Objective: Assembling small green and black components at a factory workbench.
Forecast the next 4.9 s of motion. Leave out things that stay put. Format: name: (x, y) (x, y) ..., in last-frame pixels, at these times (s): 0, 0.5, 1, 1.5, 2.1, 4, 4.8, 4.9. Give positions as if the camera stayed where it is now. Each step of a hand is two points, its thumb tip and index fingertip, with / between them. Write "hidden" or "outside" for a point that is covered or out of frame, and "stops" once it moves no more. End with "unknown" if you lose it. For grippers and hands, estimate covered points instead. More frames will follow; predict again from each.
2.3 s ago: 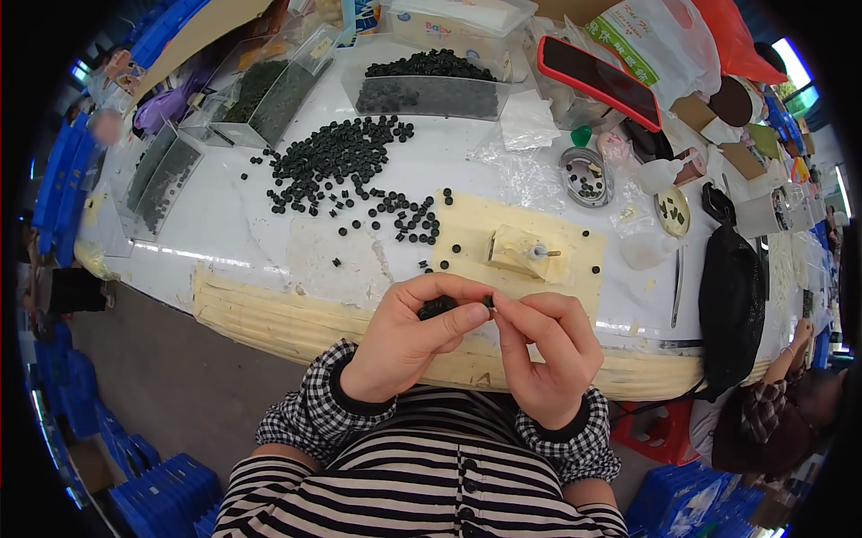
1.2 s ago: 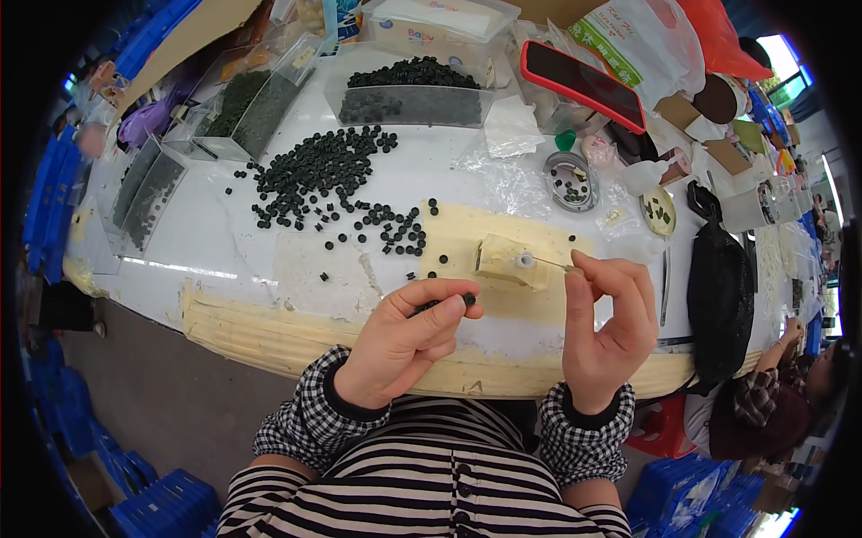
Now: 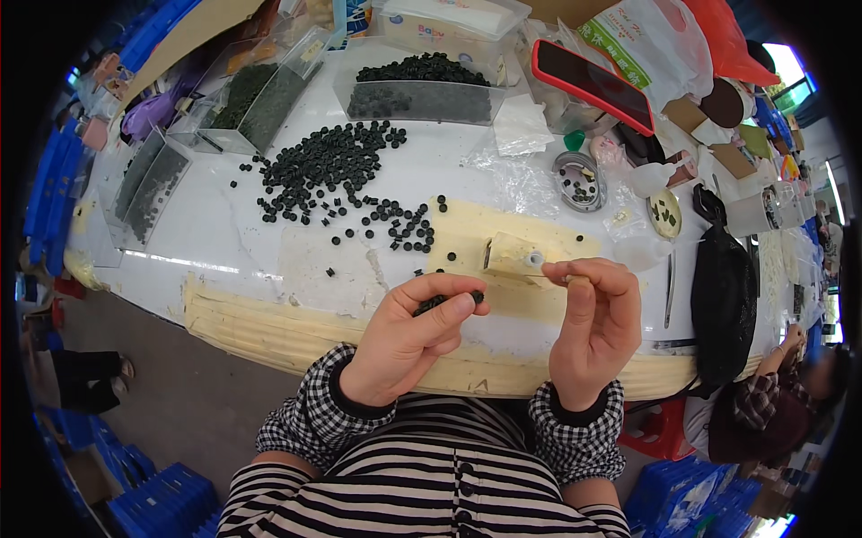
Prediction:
thin needle applicator with tan handle: (558, 277) (547, 260) stops
bunch of small black components: (430, 304) (416, 309) (419, 310) (417, 319) stops
left hand: (461, 301)/(478, 283) (463, 307)/(468, 282) (470, 308)/(472, 287) (471, 315)/(476, 296) stops
right hand: (569, 278)/(569, 270) (551, 289)/(561, 258) (491, 332)/(488, 299) (490, 334)/(489, 300) unknown

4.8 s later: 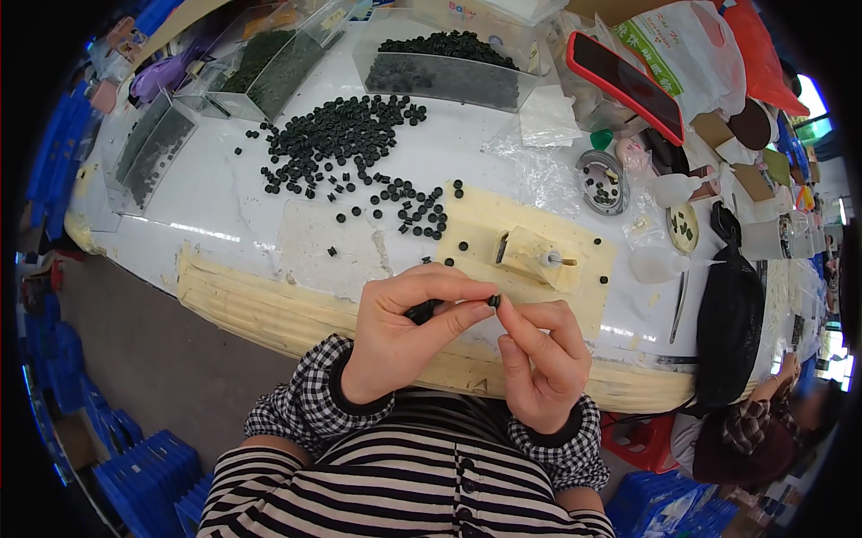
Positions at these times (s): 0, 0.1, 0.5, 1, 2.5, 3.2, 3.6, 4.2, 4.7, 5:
bunch of small black components: (422, 312) (422, 313) (423, 309) (418, 312) (434, 322) (442, 332) (437, 355) (443, 316) (437, 314) (433, 307)
small round black component: (494, 301) (496, 301) (494, 304) (493, 307) (473, 184) stops
small round black component: hidden hidden hidden hidden hidden (491, 321) (499, 326) (495, 323) (494, 308) (485, 295)
left hand: (478, 313)/(489, 289) (480, 315)/(490, 290) (479, 314)/(486, 293) (479, 317)/(486, 296) (445, 284)/(485, 262) (459, 287)/(499, 290) (479, 314)/(501, 321) (483, 309)/(501, 311) (475, 311)/(497, 296) (463, 291)/(493, 287)
right hand: (498, 335)/(501, 300) (499, 334)/(501, 301) (498, 336)/(501, 303) (494, 337)/(496, 304) (491, 323)/(491, 298) (493, 328)/(502, 315) (494, 334)/(510, 317) (497, 331)/(505, 312) (498, 330)/(503, 305) (574, 279)/(589, 253)

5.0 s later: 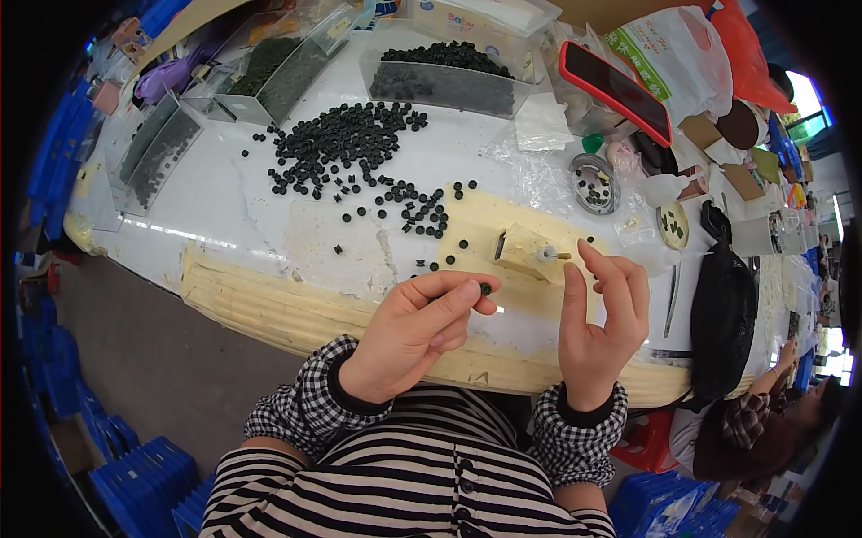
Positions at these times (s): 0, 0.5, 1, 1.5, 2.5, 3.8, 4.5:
thin needle applicator with tan handle: (562, 256) (550, 298) (534, 300) (570, 267) (561, 257) stops
bunch of small black components: (435, 301) (441, 303) (438, 302) (435, 301) (420, 320) (412, 318) (410, 322)
small round black component: (485, 289) (491, 298) (489, 295) (487, 293) (489, 297) (487, 305) (487, 310)
right hand: (568, 274)/(581, 248) (564, 296)/(574, 288) (544, 298)/(544, 288) (588, 272)/(591, 269) (493, 328)/(496, 296) (491, 336)/(492, 303) (490, 342)/(490, 310)

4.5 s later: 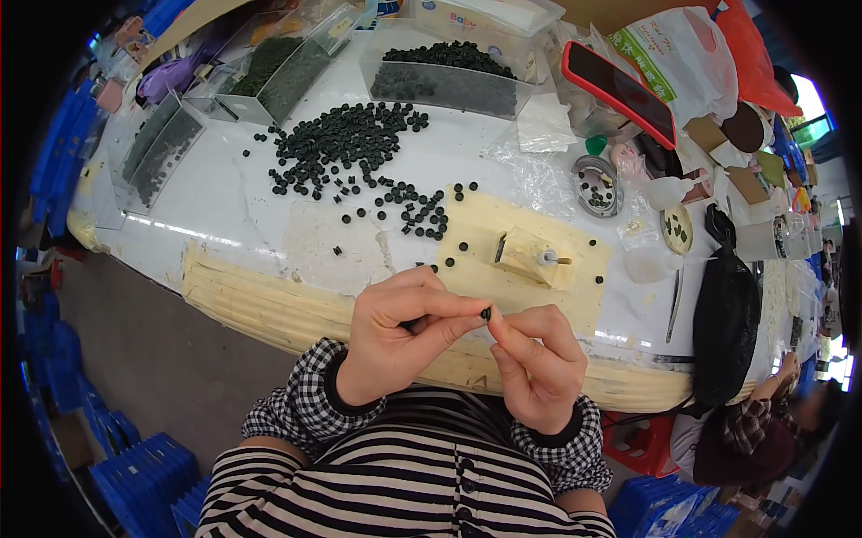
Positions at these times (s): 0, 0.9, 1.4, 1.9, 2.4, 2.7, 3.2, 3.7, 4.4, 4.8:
bunch of small black components: (408, 324) (411, 318) (408, 318) (408, 319) (408, 320) (409, 318) (410, 314) (410, 313) (409, 311) (435, 331)
right hand: (489, 345)/(489, 314) (490, 343)/(490, 311) (488, 344)/(488, 312) (488, 345)/(485, 314) (490, 341)/(487, 310) (491, 338)/(490, 307) (492, 337)/(494, 304) (492, 334)/(491, 303) (501, 323)/(504, 302) (481, 318)/(480, 300)

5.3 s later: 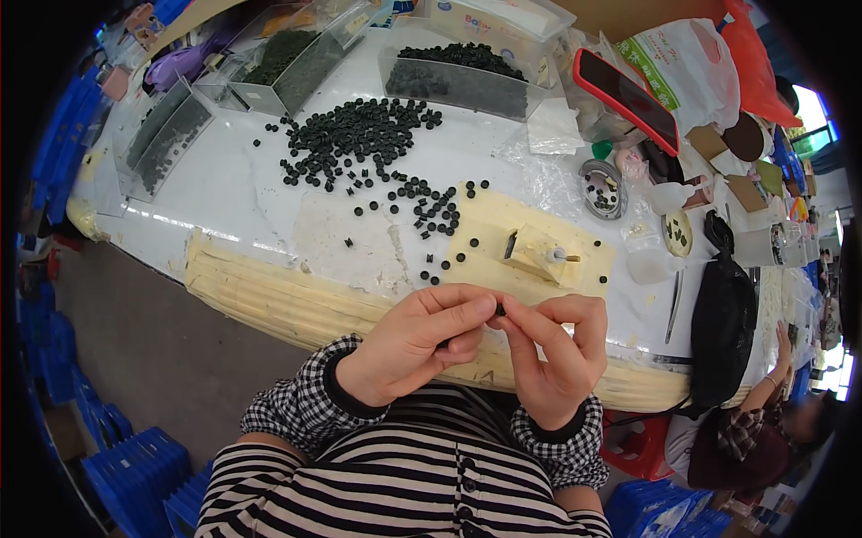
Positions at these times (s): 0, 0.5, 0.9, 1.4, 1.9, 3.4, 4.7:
thin needle applicator with tan handle: (571, 258) (571, 258) (560, 301) (539, 302) (579, 274) (570, 260) (570, 260)
bunch of small black components: (442, 344) hidden hidden hidden hidden (420, 317) (419, 311)
small round black component: (500, 309) (491, 293) (498, 301) stops
left hand: (479, 296)/(504, 304) (472, 284)/(501, 289) (478, 289)/(505, 297) (480, 290)/(508, 297) (476, 292)/(501, 298) (478, 309)/(492, 281) (481, 311)/(491, 289)
right hand: (504, 320)/(512, 297) (577, 269)/(587, 253) (573, 298)/(580, 289) (549, 302)/(547, 289) (596, 281)/(598, 276) (496, 326)/(501, 292) (498, 330)/(501, 300)

